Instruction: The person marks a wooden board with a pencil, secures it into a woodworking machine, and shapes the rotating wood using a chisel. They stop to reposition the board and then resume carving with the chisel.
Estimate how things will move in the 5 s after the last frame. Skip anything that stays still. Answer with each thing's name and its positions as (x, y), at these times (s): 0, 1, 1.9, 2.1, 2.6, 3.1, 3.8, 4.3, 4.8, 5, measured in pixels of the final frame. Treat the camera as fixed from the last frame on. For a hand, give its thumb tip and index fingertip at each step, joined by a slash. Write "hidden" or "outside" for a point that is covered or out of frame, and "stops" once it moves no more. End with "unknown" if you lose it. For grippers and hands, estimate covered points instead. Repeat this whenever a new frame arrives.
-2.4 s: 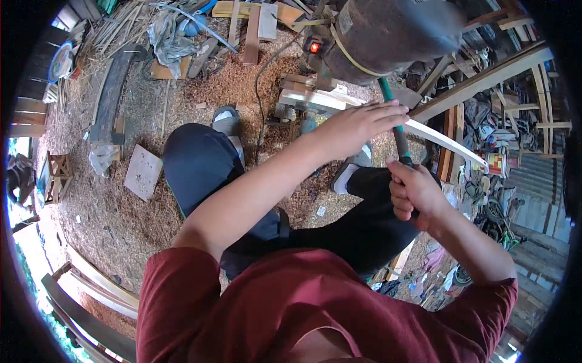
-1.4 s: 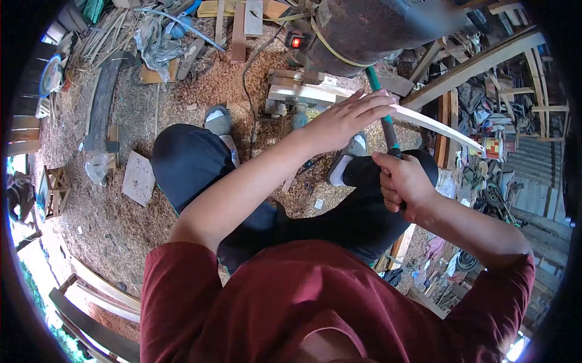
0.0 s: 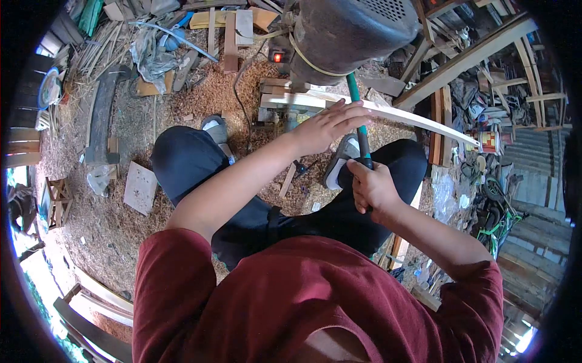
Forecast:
green machine lever with black grip: (362, 134) (393, 133) (432, 72) hidden hidden hidden hidden hidden hidden hidden
black handwheel with knob: hidden (296, 164) (296, 164) (296, 164) (291, 149) (293, 154) (296, 155) stops
left hand: (339, 131)/(369, 121) (293, 135)/(290, 121) (261, 111)/(263, 106) (258, 114)/(260, 110) (258, 116)/(262, 111) (282, 136)/(283, 133) (294, 154)/(296, 147) stops
right hand: (349, 161)/(359, 178) (397, 134)/(383, 136) (462, 81)/(434, 54) (336, 121)/(326, 122) (310, 148)/(302, 152) (310, 151)/(298, 156) (307, 152)/(298, 158) (303, 155)/(300, 161) stops

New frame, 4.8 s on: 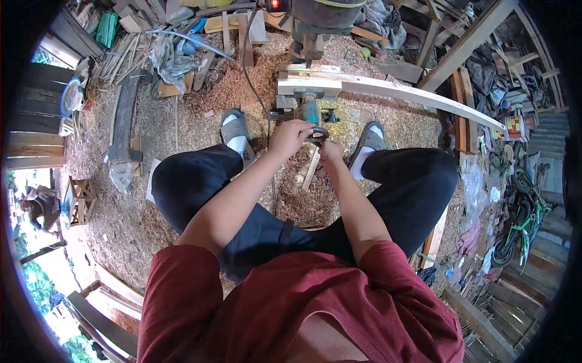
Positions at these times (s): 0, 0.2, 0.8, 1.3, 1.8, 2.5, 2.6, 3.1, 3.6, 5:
green machine lever with black grip: hidden hidden hidden outside outside (479, 32) (475, 25) (439, 41) (397, 73) (374, 75)
left hand: (311, 131)/(314, 126) (312, 131)/(314, 126) (376, 72)/(381, 60) unknown
right hand: (322, 143)/(322, 145) (323, 142)/(321, 145) (373, 33)/(370, 47) unknown

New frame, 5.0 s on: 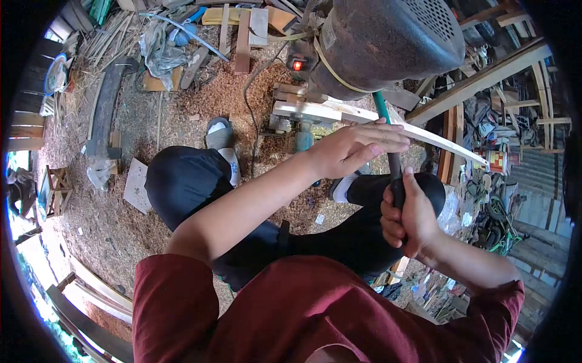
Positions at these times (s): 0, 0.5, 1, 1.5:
green machine lever with black grip: (392, 154) (385, 154) (379, 158) (378, 167)
left hand: (384, 152)/(406, 147) (375, 152)/(399, 155) (370, 156)/(392, 158) (371, 169)/(391, 162)
right hand: (408, 165)/(391, 199) (400, 169)/(381, 201) (392, 173)/(373, 201) (390, 177)/(369, 201)

